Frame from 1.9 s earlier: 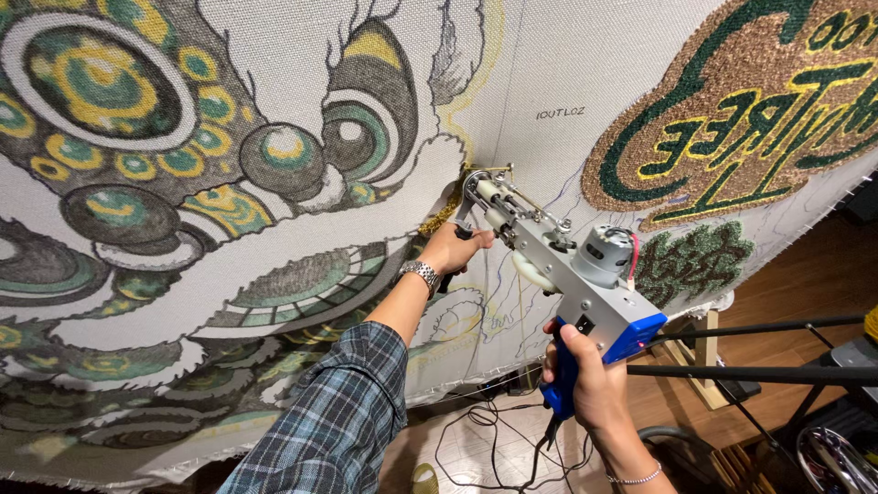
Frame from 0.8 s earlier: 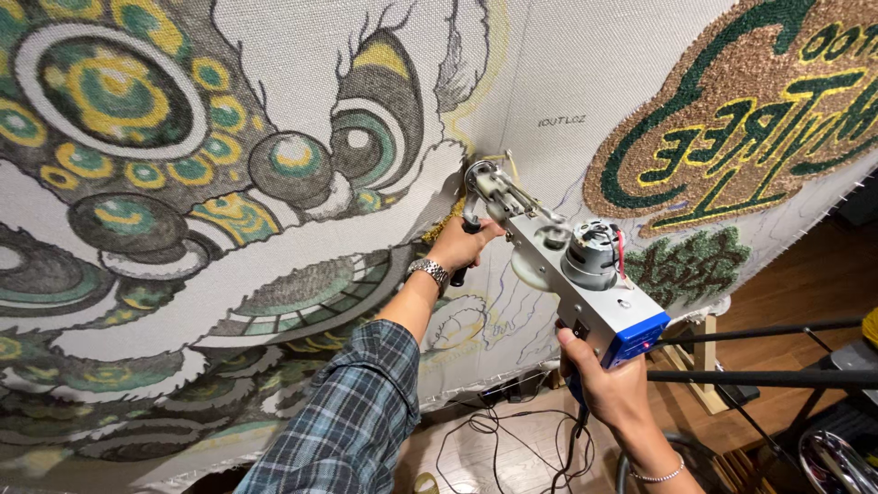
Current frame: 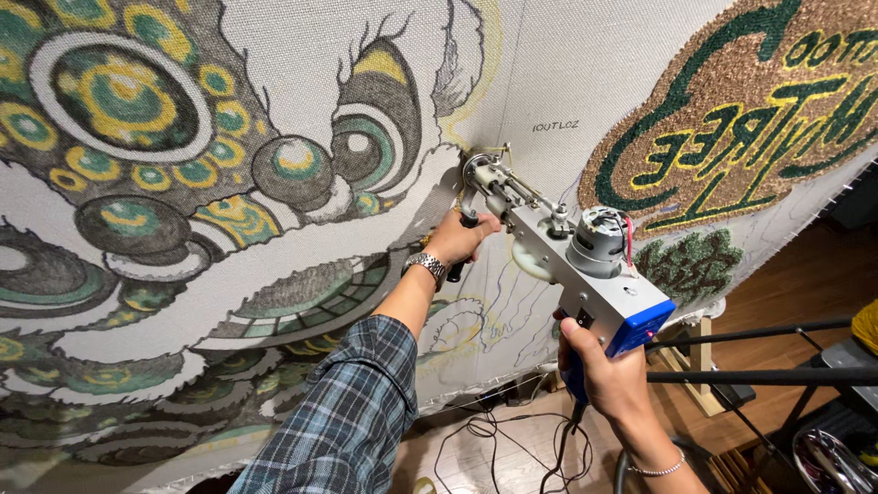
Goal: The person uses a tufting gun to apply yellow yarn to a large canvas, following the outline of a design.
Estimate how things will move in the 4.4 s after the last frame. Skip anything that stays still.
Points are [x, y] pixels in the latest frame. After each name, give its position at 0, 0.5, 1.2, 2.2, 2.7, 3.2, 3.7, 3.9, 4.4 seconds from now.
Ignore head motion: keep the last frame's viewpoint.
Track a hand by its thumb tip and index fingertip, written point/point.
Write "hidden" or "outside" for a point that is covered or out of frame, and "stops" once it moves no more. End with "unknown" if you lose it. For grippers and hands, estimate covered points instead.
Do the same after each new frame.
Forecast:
silver and blue tufting gun: [576, 272] [644, 286] [607, 325] [520, 305] [516, 334] [489, 352] [536, 321] [581, 316] [633, 323]
strand of yellow yarn: [487, 295] [530, 321] [498, 389] [495, 352] [655, 360] hidden hidden hidden [517, 380]
left hand: [500, 225]/[496, 229] [539, 253]/[542, 253] [499, 311]/[503, 314] [424, 296]/[428, 303] [432, 322]/[430, 327] [411, 334]/[409, 344] [434, 318]/[430, 323] [468, 311]/[468, 313] [529, 309]/[526, 317]
right hand: [568, 324]/[568, 331] [682, 360]/[651, 330] [748, 432]/[652, 377] [625, 460]/[622, 453] [724, 275]/[707, 266] unknown

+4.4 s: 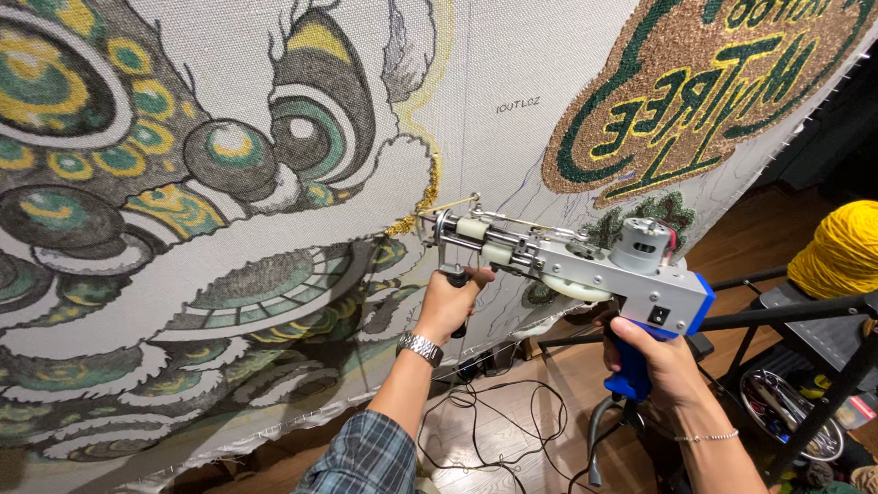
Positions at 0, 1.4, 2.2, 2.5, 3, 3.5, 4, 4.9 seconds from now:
silver and blue tufting gun: [590, 277] [588, 270] [551, 258] [519, 264] [520, 267] [515, 264] [515, 259] [512, 254]
strand of yellow yarn: [483, 343] [470, 321] [462, 307] [451, 298] [461, 301] [452, 299] [456, 291] [458, 285]
left hand: [491, 272]/[490, 281] [495, 252]/[487, 250] [465, 238]/[458, 247] [440, 231]/[420, 245] [432, 226]/[416, 244] [428, 221]/[411, 235] [432, 217]/[416, 236] [434, 209]/[414, 229]
right hand: [614, 323]/[609, 322] [597, 316]/[600, 319] [545, 299]/[553, 299] [505, 311]/[519, 300] [500, 307]/[505, 320] [494, 304]/[500, 317] [495, 303]/[501, 314] [494, 300]/[503, 300]

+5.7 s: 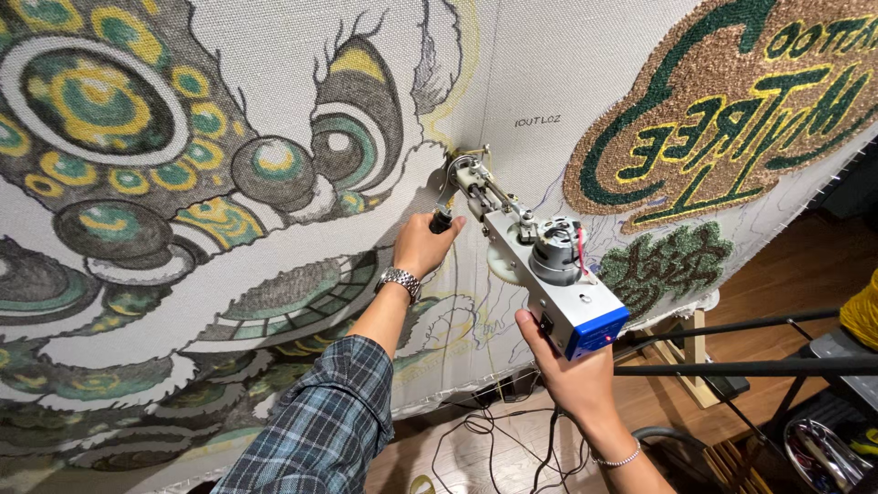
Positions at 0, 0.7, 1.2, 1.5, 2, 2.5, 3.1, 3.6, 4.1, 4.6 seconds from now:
silver and blue tufting gun: [538, 269] [575, 278] [659, 300] [636, 302] [613, 301] [609, 299] [611, 301] [612, 299] [606, 294] [557, 283]
strand of yellow yarn: [487, 302] [506, 308] [518, 332] [523, 337] [505, 344] [505, 343] [505, 346] [505, 345] [503, 339] [489, 324]
left hand: [464, 222]/[443, 245] [496, 238]/[489, 229] [543, 260]/[540, 264] [533, 265]/[532, 264] [521, 276]/[522, 281] [515, 279]/[519, 284] [517, 282]/[518, 289] [521, 282]/[513, 292] [518, 275]/[513, 284] [491, 249]/[490, 256]
right hand: [521, 322]/[532, 319] [561, 330]/[573, 322] [663, 363]/[655, 359] [644, 367]/[641, 373] [624, 366]/[622, 373] [618, 362]/[614, 363] [618, 362]/[610, 361] [618, 360]/[606, 361] [612, 352]/[604, 355] [554, 338]/[565, 334]

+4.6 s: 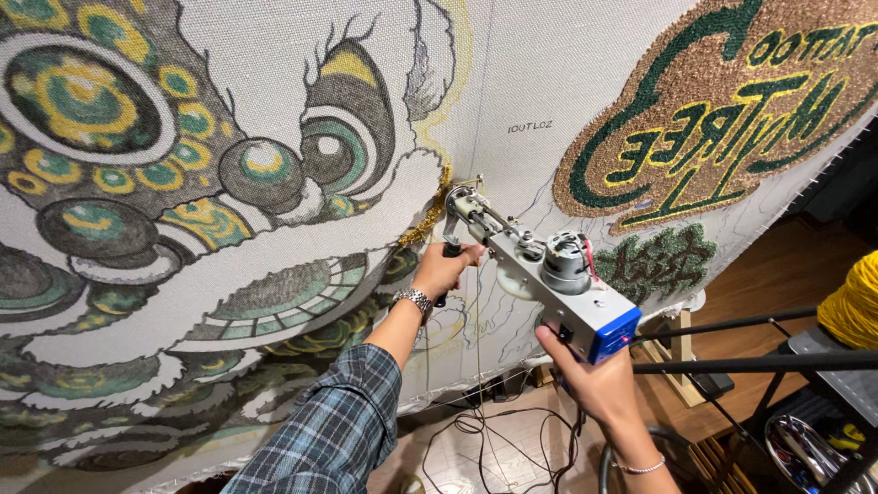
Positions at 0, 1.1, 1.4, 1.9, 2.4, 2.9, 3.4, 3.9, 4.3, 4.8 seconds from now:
silver and blue tufting gun: [546, 281] [550, 272] [543, 268] [547, 268] [545, 262] [537, 261] [519, 256] [513, 250] [516, 251] [630, 281]
strand of yellow yarn: [479, 322] [483, 304] [478, 302] [476, 299] [469, 291] [462, 284] [463, 288] [464, 279] [464, 279] [490, 329]
left hand: [480, 247]/[479, 255] [476, 233]/[467, 242] [470, 227]/[465, 235] [474, 222]/[466, 233] [470, 217]/[452, 239] [466, 211]/[454, 231] [462, 209]/[458, 220] [461, 209]/[461, 210] [459, 208]/[459, 213] [512, 247]/[521, 245]
right hand: [543, 337]/[553, 332] [532, 316]/[533, 325] [525, 316]/[529, 330] [527, 317]/[531, 333] [523, 315]/[528, 325] [517, 318]/[529, 312] [514, 318]/[528, 303] [524, 316]/[537, 288] [527, 317]/[543, 291] [643, 345]/[645, 333]

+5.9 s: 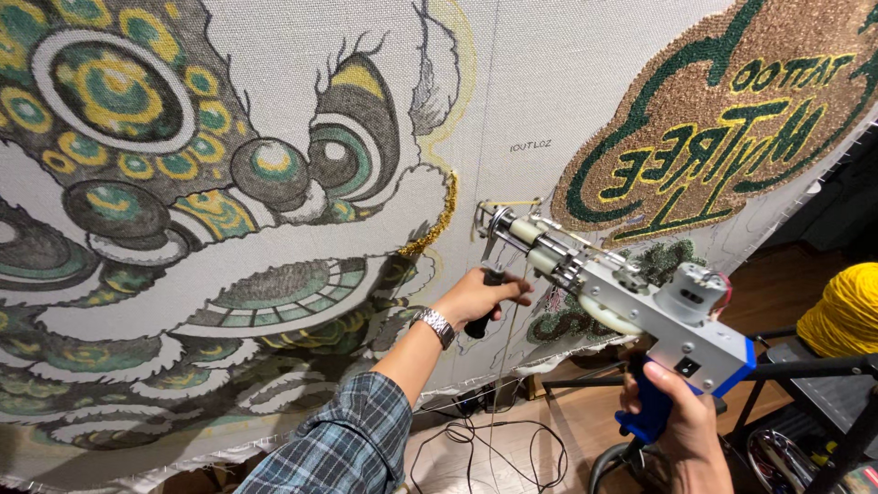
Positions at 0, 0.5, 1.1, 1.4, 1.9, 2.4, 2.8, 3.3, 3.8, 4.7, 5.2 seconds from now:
silver and blue tufting gun: [634, 306] [602, 306] [585, 302] [586, 304] [569, 296] [528, 289] [526, 287] [527, 286] [535, 289] [635, 303] [519, 310]
strand of yellow yarn: [505, 346] [487, 351] [481, 357] [479, 356] [476, 346] [467, 327] [470, 325] [487, 320] [477, 321] [512, 338] [474, 382]
left hand: [522, 287]/[530, 292] [502, 293]/[508, 297] [492, 295]/[498, 300] [489, 299]/[493, 304] [487, 282]/[487, 288] [465, 261]/[458, 267] [461, 256]/[452, 263] [462, 249]/[452, 256] [472, 250]/[468, 255] [523, 268]/[523, 275] [431, 311]/[436, 323]
right hand: [654, 368]/[639, 353] [619, 363]/[613, 359] [601, 361]/[594, 358] [599, 359]/[587, 355] [577, 348]/[570, 346] [515, 336]/[514, 337] [509, 332]/[511, 338] [508, 330]/[512, 337] [520, 334]/[524, 341] [649, 362]/[634, 345] [564, 324]/[522, 330]

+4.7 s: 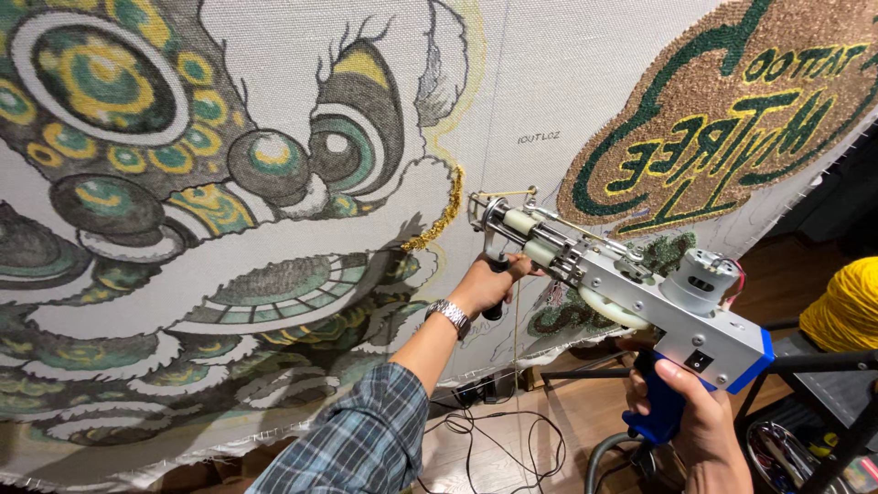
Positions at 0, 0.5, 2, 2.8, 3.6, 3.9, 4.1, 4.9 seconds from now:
silver and blue tufting gun: [645, 302] [522, 307] [407, 322] [391, 342] [542, 303] [567, 306] [578, 308] [624, 274]
strand of yellow yarn: [516, 336] [478, 384] hidden [545, 315] [432, 407] [449, 398] [458, 381] [481, 335]
left hand: [528, 264]/[527, 271] [433, 308]/[437, 320] [347, 328]/[341, 329] [320, 342]/[317, 334] [441, 303]/[444, 309] [463, 300]/[464, 309] [471, 294]/[472, 294] [507, 249]/[495, 250]
right hand: [661, 365]/[644, 346] [572, 324]/[528, 330] unknown

